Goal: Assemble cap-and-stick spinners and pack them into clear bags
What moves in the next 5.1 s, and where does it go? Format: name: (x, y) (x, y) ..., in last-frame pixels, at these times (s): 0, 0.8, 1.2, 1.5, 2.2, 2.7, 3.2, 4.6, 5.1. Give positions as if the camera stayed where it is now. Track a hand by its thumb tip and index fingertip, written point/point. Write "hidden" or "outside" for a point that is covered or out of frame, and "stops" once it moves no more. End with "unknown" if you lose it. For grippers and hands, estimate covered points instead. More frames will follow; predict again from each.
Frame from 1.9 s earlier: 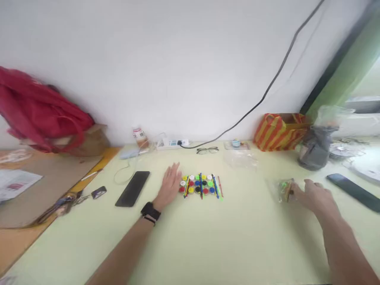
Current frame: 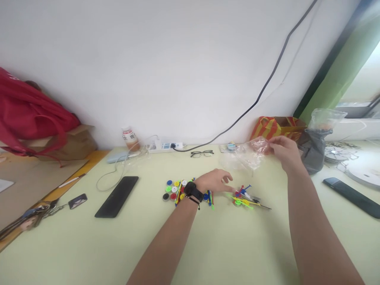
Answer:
blue cap: (243, 191) (241, 185) (231, 169) (228, 171) (217, 184) stops
blue stick: (246, 188) (245, 186) (235, 173) (224, 182) (231, 181) (235, 194) stops
red cap: (239, 195) (239, 195) (239, 195) (239, 195) (239, 195) (234, 182) (231, 174) (223, 184) (223, 184)
red stick: (242, 196) (242, 196) (242, 196) (242, 196) (242, 196) (235, 184) (233, 174) hidden hidden
yellow cap: hidden (248, 199) (248, 199) (248, 199) (248, 199) (248, 199) (248, 199) (230, 176) (229, 176)
yellow stick: (245, 201) (245, 201) (245, 201) (245, 201) (245, 201) (245, 201) (245, 201) (235, 180) (232, 178)
left hand: (238, 194)/(233, 184) (237, 182)/(236, 185) (232, 165)/(229, 167) (228, 178)/(228, 178) (220, 190)/(221, 186) (224, 182)/(224, 179) (232, 182)/(233, 181) (232, 181)/(233, 178) (225, 189)/(224, 187)

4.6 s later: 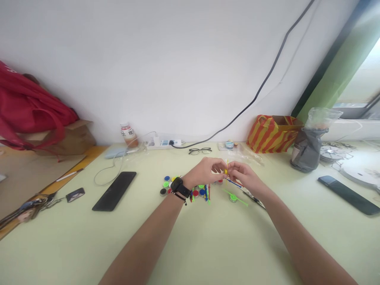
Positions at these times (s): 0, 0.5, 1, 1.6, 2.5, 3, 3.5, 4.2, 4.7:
yellow cap: (226, 172) (225, 172) (214, 186) stops
yellow stick: (231, 175) (228, 174) hidden hidden hidden (229, 188) hidden hidden hidden
green cap: (233, 197) (233, 197) (233, 197) (227, 175) (218, 184) (220, 187) stops
green stick: (236, 198) (236, 198) (236, 198) (229, 175) (227, 184) (226, 189) stops
white cap: (248, 192) (248, 192) (248, 192) (248, 192) (248, 192) (248, 192) (256, 193) (225, 166) (227, 169)
white stick: hidden hidden hidden hidden hidden (249, 197) (255, 193) (227, 166) (227, 172)
left hand: (228, 177)/(229, 173) (221, 185)/(220, 182) (218, 195)/(216, 189) (230, 182)/(230, 176) (225, 193)/(226, 186) (225, 185)/(223, 182) (220, 172)/(220, 172) (227, 170)/(225, 171) (228, 176)/(228, 175)
right hand: (228, 174)/(228, 173) (228, 176)/(224, 177) (229, 188)/(234, 189) (231, 179)/(229, 176) (227, 182)/(228, 181) (236, 182)/(238, 183) (257, 193)/(259, 196) (226, 166)/(225, 168) (227, 175)/(224, 172)

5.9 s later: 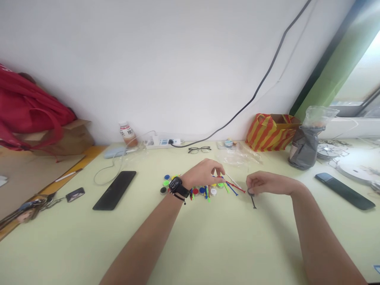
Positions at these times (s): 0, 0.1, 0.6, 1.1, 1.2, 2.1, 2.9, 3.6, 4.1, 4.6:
white stick: (232, 181) (232, 181) (232, 181) hidden hidden hidden hidden (235, 192) (236, 193) hidden
black cap: (251, 192) (242, 181) (227, 166) (227, 181) (229, 192) (221, 192) stops
black stick: (253, 199) (243, 188) (228, 167) (234, 163) (233, 168) (231, 186) (230, 185) (226, 183) stops
left hand: (226, 183)/(224, 179) (233, 183)/(231, 175) (231, 171)/(234, 169) (232, 188)/(229, 187) (231, 198)/(232, 196) (227, 192)/(228, 184) (229, 188)/(224, 180) (234, 196)/(227, 181) (237, 194)/(226, 184) (235, 191)/(226, 186)
right hand: (250, 194)/(251, 193) (241, 183)/(244, 184) (230, 166)/(227, 164) (236, 170)/(229, 168) (235, 174)/(228, 170) (233, 185)/(229, 183) (233, 187)/(227, 183) stops

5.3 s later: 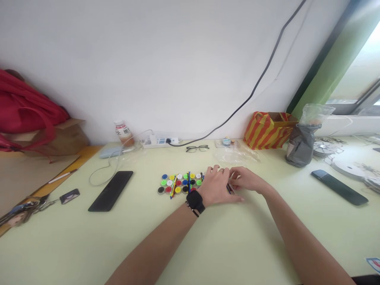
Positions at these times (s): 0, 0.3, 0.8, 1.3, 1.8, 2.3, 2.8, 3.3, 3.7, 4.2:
left hand: (245, 202)/(231, 180) (245, 203)/(234, 177) (237, 197)/(231, 172) (214, 175)/(212, 169) (214, 190)/(213, 179) (186, 167)/(187, 161) (186, 188)/(189, 174) (186, 188)/(188, 173) (187, 192)/(192, 177) (192, 197)/(197, 182)
right hand: (230, 184)/(230, 181) (231, 185)/(231, 182) (228, 184)/(226, 178) (226, 183)/(222, 181) (221, 192)/(220, 182) (221, 177)/(220, 176) (197, 191)/(193, 176) (199, 193)/(193, 180) (201, 192)/(196, 181) (202, 191)/(195, 181)

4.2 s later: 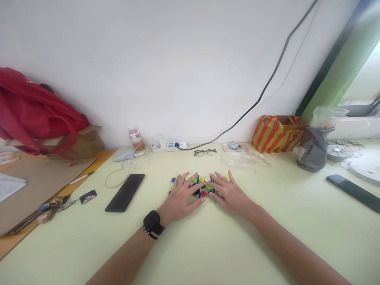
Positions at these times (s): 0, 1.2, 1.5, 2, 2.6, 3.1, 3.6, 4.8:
left hand: (203, 199)/(206, 185) (187, 188)/(189, 174) (191, 190)/(193, 175) (188, 184)/(190, 173) (171, 170)/(171, 175) (158, 164)/(155, 177) (146, 161)/(160, 160) (202, 218)/(192, 224)
right hand: (212, 194)/(205, 184) (222, 185)/(219, 172) (220, 187)/(216, 173) (222, 183)/(218, 169) (233, 172)/(239, 181) (237, 169)/(250, 178) (244, 163)/(248, 174) (229, 192)/(227, 194)

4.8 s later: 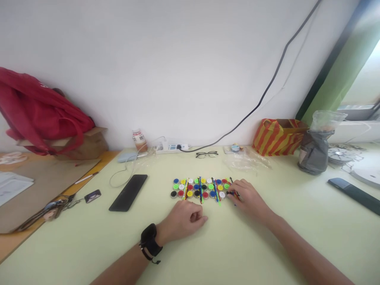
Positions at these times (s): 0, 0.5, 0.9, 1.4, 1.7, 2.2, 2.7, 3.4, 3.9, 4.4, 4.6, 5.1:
black cap: (229, 193) (213, 213) (214, 214) (211, 215) (211, 213) (210, 207) (212, 208) (212, 208) (211, 207) (210, 206) (210, 208) (215, 212)
black stick: (233, 183) (233, 183) (233, 183) (236, 184) (237, 174) (211, 208) (212, 211) (209, 210) (208, 209) (209, 209) (209, 211) (214, 216)
left hand: (203, 219)/(194, 224) (211, 219)/(214, 205) (211, 218)/(217, 213) (210, 220)/(211, 215) (210, 219)/(211, 212) (214, 214)/(214, 203) (215, 214)/(217, 207) (215, 213)/(217, 209) (213, 212)/(217, 205) (213, 212)/(213, 205) (213, 214)/(212, 210) (215, 215)/(217, 213)
right hand: (230, 194)/(228, 195) (217, 211)/(217, 213) (238, 190)/(245, 196) (242, 190)/(243, 194) (245, 181)/(247, 186) (220, 207)/(224, 213) (220, 210)/(222, 216) (221, 208)/(223, 213) (221, 209)/(222, 214) (222, 208)/(223, 213) (221, 208)/(222, 213) (223, 203)/(220, 202)

